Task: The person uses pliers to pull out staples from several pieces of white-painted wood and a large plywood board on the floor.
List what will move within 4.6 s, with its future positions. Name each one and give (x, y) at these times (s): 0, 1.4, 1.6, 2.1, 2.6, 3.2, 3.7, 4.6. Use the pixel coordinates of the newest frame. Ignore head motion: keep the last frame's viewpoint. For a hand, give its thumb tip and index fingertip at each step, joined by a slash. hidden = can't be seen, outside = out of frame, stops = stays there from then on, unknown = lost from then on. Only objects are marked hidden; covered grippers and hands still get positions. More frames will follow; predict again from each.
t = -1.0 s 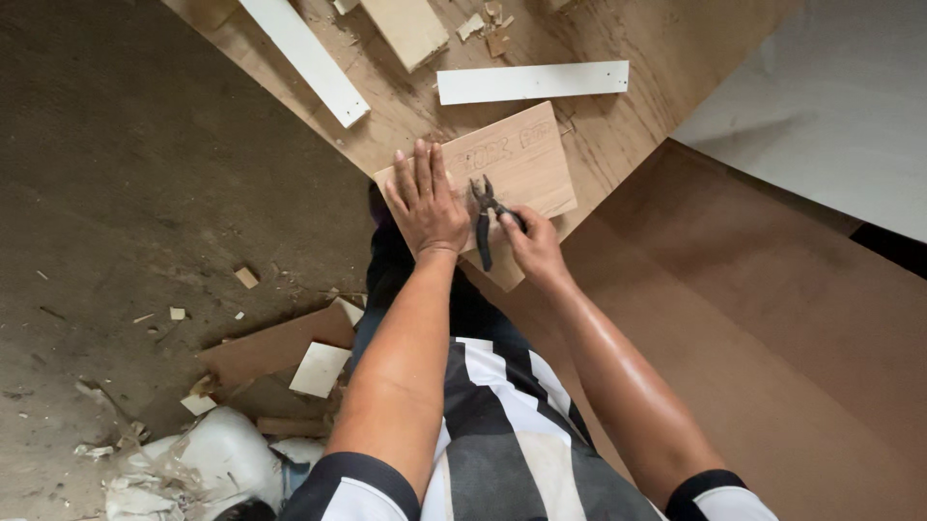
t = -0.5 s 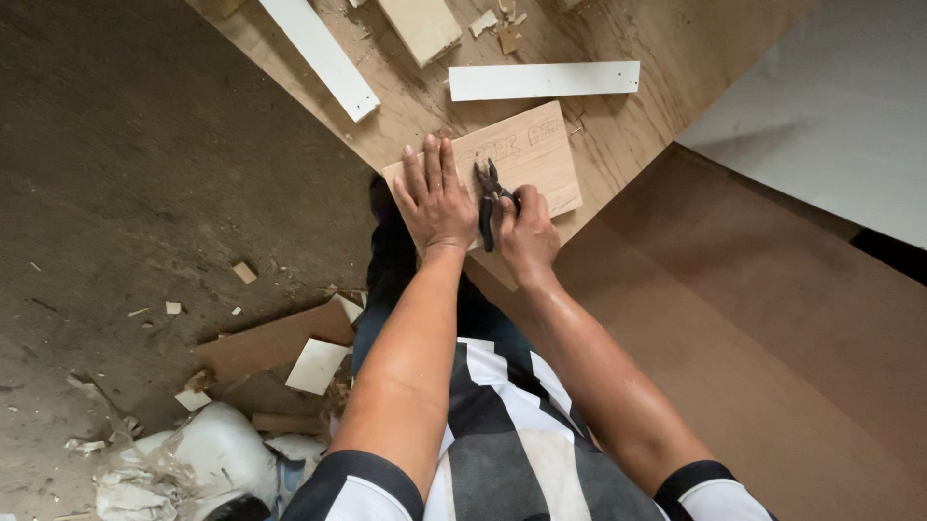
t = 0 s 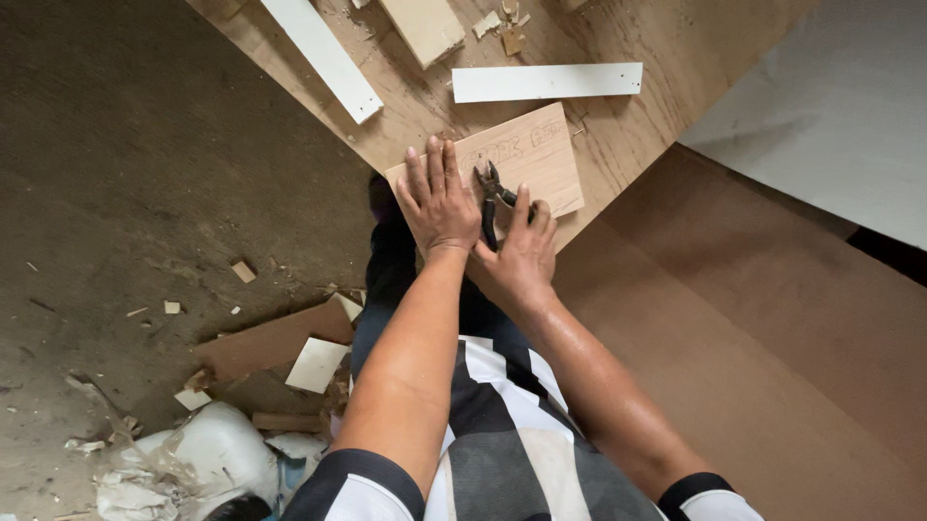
black-handled pliers: (494, 192) (587, 151) (541, 171) (490, 177) (489, 182) (488, 165) (485, 163) (579, 167)
right hand: (474, 242)/(528, 186) (570, 172)/(579, 176) (543, 179)/(546, 187) (487, 188)/(499, 202) (490, 187)/(504, 204) (489, 185)/(517, 161) (488, 210)/(502, 161) (575, 171)/(576, 182)

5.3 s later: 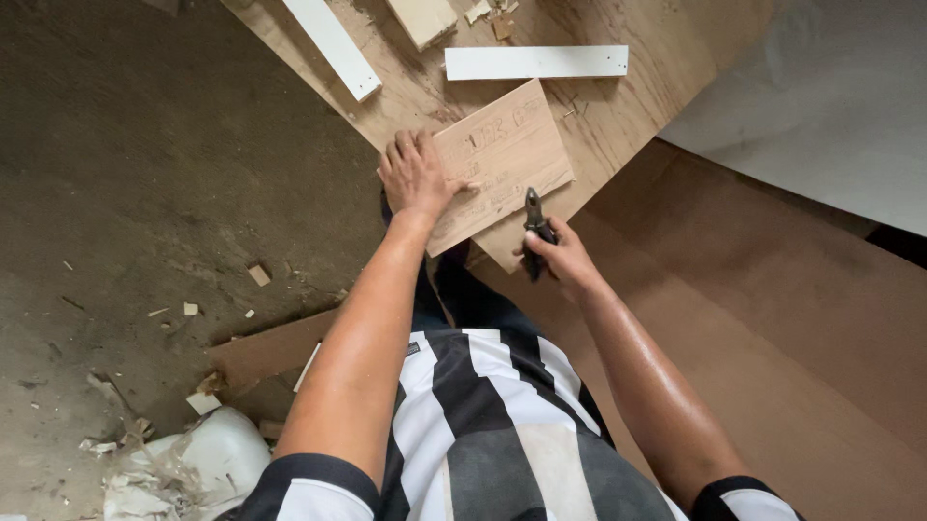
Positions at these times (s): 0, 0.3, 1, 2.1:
black-handled pliers: (536, 224) (551, 184) (540, 195) (510, 226)
left hand: (469, 194)/(423, 136) (471, 160)/(436, 148) (473, 146)/(423, 164) (469, 147)/(462, 112)
right hand: (528, 231)/(527, 228) (535, 200)/(545, 189) (542, 201)/(535, 204) (507, 233)/(519, 244)

